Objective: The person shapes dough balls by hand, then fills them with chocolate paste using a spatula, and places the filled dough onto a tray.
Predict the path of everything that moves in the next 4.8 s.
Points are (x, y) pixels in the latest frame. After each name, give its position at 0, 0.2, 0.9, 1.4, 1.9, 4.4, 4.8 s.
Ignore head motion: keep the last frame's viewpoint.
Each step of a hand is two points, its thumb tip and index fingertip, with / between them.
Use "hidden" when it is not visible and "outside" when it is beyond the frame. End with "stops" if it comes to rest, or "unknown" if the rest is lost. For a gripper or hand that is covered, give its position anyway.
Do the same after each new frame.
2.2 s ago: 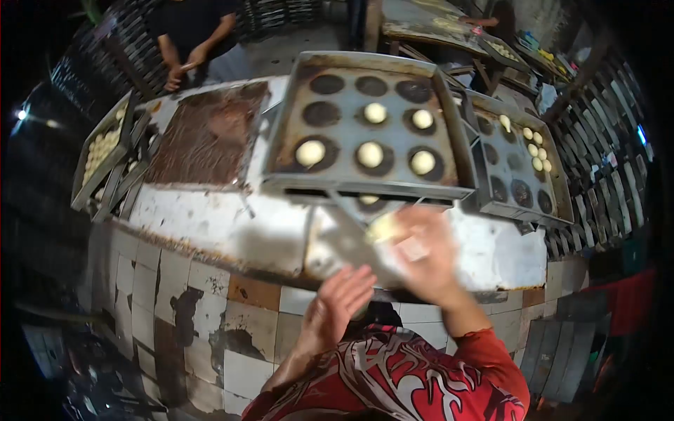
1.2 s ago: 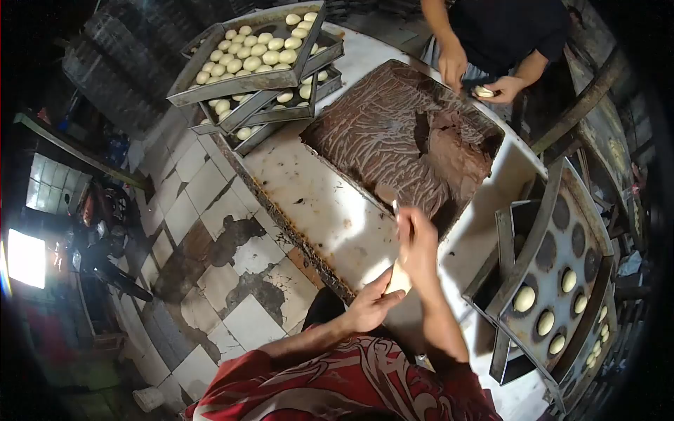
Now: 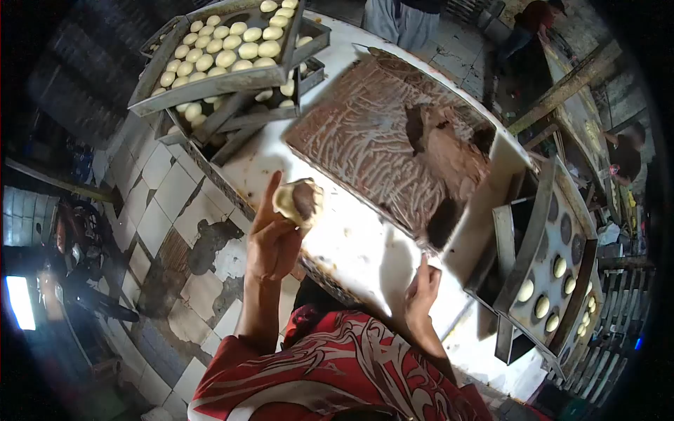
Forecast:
metal spoon: (424, 250) (434, 248) (426, 272) stops
pale dough ball: (299, 202) (346, 248) (376, 352) (444, 376) (499, 362) (545, 241) (545, 241)
pale dough ball: (580, 331) (580, 331) (580, 331) (580, 331) (580, 331) (476, 386) (379, 394)
left hand: (291, 221)/(290, 178) (358, 275)/(352, 227) (378, 366)/(392, 359) (464, 396)/(475, 385) (511, 381)/(521, 369) (474, 383)/(478, 373) (385, 412)/(395, 392)
right hand: (413, 274)/(417, 254) (424, 276)/(434, 258) (382, 395)/(387, 389) (469, 405)/(473, 401) (516, 378)/(516, 376) outside/(475, 417) (430, 305)/(439, 298)

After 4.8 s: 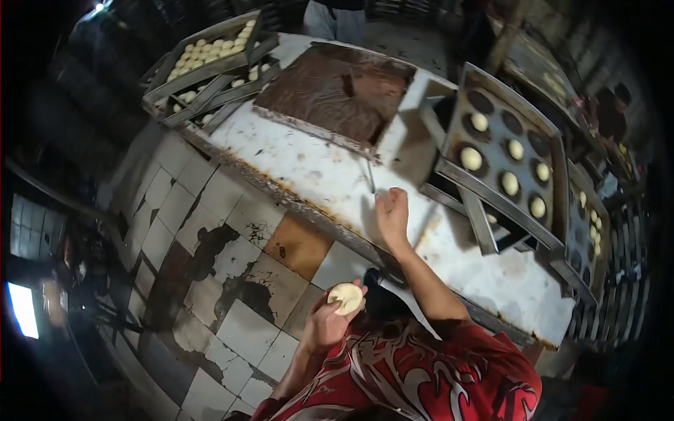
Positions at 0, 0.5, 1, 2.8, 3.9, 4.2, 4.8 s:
metal spoon: (371, 174) (340, 115) hidden (344, 136) (375, 168) stops
pale dough ball: (345, 299) (360, 186) (284, 152) (267, 106) (366, 255) (445, 285) (506, 276)
left hand: (345, 300)/(355, 279) (354, 186)/(357, 164) (270, 136)/(286, 130) (245, 108)/(269, 98) (367, 258)/(378, 236) (449, 285)/(457, 274) (514, 296)/(524, 280)
right hand: (378, 194)/(387, 189) (350, 120)/(350, 121) (354, 119)/(355, 120) (354, 141)/(353, 141) (370, 258)/(374, 250) (460, 294)/(462, 285) (521, 274)/(518, 270)

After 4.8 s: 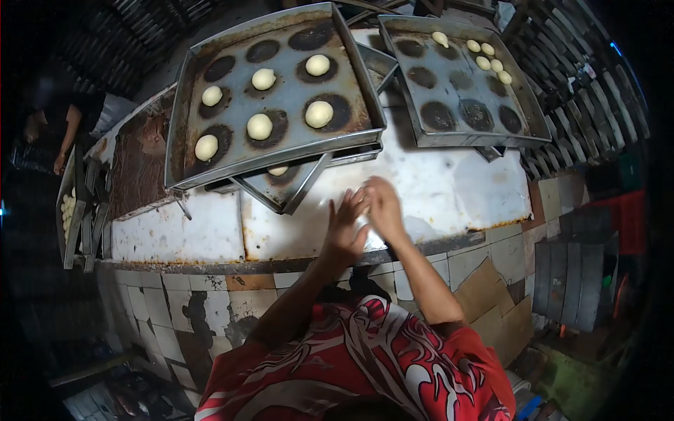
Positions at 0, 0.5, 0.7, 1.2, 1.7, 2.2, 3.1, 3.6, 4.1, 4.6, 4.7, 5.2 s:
metal spoon: (182, 206) (182, 206) (182, 206) (182, 206) (182, 206) (182, 206) (136, 219) (164, 164) (130, 192) (100, 222) (113, 231) (172, 198)
pale dough ball: (365, 200) (318, 130) (298, 104) (257, 51) stops
pale dough ball: (440, 39) (440, 39) (440, 39) (440, 39) (440, 41) (214, 266) (162, 248) (124, 235) (130, 236) (118, 232) (107, 229) (130, 263)
left hand: (369, 227)/(368, 202) (298, 268)/(302, 248) (269, 268)/(274, 246) (269, 254)/(273, 226) (327, 240)/(329, 219) (205, 277)/(231, 250) (159, 253)/(157, 236) (111, 241)/(121, 227) (119, 239)/(127, 227) (107, 239)/(111, 227) (95, 236)/(102, 222) (117, 270)/(121, 251)
right hand: (373, 191)/(370, 188) (352, 208)/(354, 203) (367, 248)/(366, 236) (240, 48)/(262, 41) (434, 35)/(440, 38) (226, 290)/(218, 280) (136, 224)/(137, 222) (157, 168)/(162, 166) (152, 195)/(155, 194) (98, 220)/(95, 216) (113, 232)/(106, 228) (177, 224)/(167, 208)

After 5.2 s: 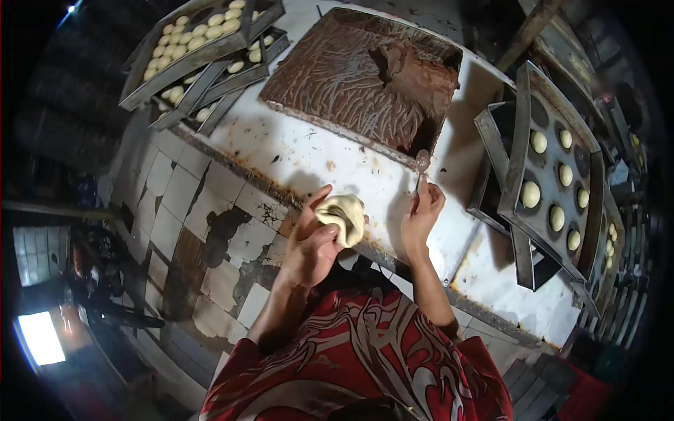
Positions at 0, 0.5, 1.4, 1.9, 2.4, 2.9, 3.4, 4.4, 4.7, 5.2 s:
metal spoon: (422, 169) (409, 186) (409, 186) (409, 186) (409, 186) (409, 186) (412, 181) (418, 171) (379, 138) (403, 102)
pale dough ball: (342, 219) (375, 308) hidden hidden (636, 137) (540, 105) stops
pale dough ball: (609, 246) (609, 246) (609, 246) (609, 246) (609, 246) (609, 246) (614, 241) (369, 274) (396, 222) (299, 147)
left hand: (337, 229)/(337, 189) (364, 310)/(371, 285) (526, 328)/(540, 301) (521, 330)/(532, 308) (489, 319)/(498, 300) (517, 317)/(518, 304) (552, 329)/(545, 314) (376, 277)/(370, 261) (398, 243)/(399, 211) (292, 144)/(309, 138)
right hand: (413, 204)/(419, 180) (376, 340)/(379, 332) (529, 308)/(529, 304) (525, 307)/(527, 304) unknown

